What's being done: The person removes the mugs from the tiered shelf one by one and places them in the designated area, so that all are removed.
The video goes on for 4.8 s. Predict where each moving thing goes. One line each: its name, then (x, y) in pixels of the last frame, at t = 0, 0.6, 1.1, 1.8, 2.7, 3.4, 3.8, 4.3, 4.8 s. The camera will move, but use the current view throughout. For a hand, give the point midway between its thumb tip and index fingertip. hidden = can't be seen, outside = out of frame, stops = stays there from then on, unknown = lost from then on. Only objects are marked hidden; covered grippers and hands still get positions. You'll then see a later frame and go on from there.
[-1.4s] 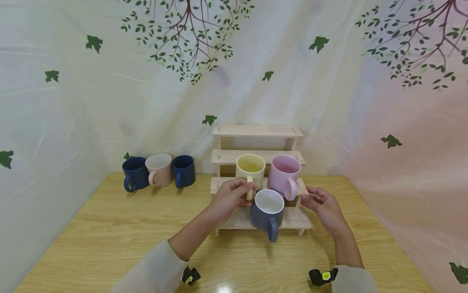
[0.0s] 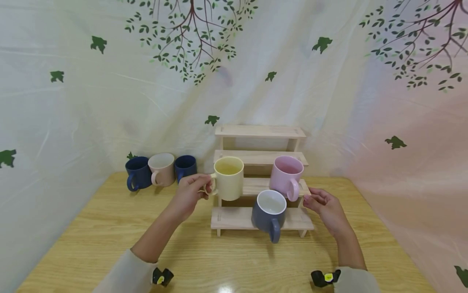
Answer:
yellow mug: (229, 177) (184, 174) (153, 179) (119, 194) (119, 198) stops
left hand: (212, 179) (168, 180) (133, 190) (101, 205) (106, 204) (105, 207) (107, 209) (100, 188) (152, 178)

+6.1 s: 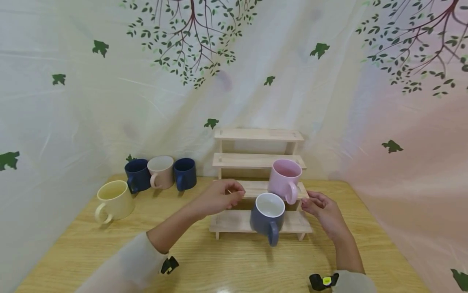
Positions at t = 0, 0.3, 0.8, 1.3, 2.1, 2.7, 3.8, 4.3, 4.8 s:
pink mug: (285, 178) (285, 178) (285, 178) (285, 178) (285, 178) (285, 176) (270, 168) (238, 161) (210, 167)
left hand: (245, 195) (261, 197) (284, 199) (294, 196) (299, 193) (294, 184) (266, 178) (228, 172) (198, 175)

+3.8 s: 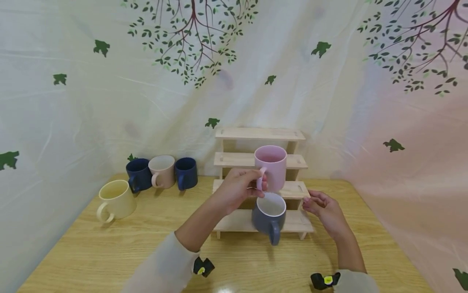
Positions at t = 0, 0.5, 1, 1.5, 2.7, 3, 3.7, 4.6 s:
pink mug: (271, 168) (239, 161) (211, 166) (184, 173) (156, 198) (154, 198) (148, 200) (143, 199)
left hand: (267, 177) (229, 171) (200, 175) (172, 181) (148, 201) (145, 203) (139, 206) (135, 208)

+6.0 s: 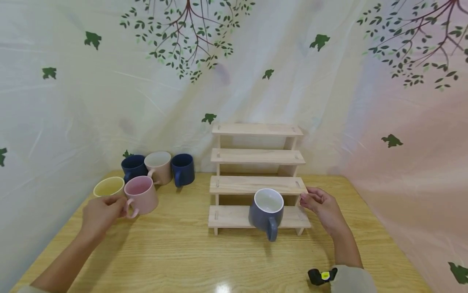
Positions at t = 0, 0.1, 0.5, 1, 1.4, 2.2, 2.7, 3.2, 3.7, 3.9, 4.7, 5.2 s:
gray mug with white interior: (266, 209) (266, 209) (266, 209) (266, 209) (266, 209) (266, 209) (267, 208) (267, 210) (264, 209) (262, 210) (242, 199) (214, 190)
left hand: (128, 201) (128, 196) (152, 186) (198, 191) (228, 209) (267, 238) (277, 236) (262, 223) (251, 217) (250, 217) (229, 208) (200, 201)

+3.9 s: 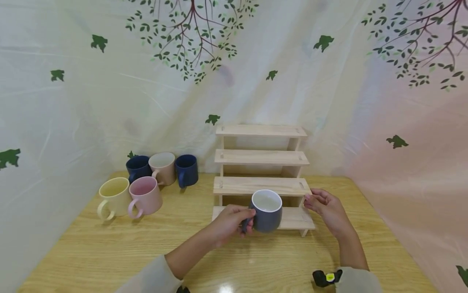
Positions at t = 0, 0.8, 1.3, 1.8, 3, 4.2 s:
gray mug with white interior: (266, 211) (245, 200) (218, 191) (194, 183) (176, 198) (175, 197)
left hand: (254, 218) (233, 209) (205, 201) (181, 194) (165, 202) (168, 205)

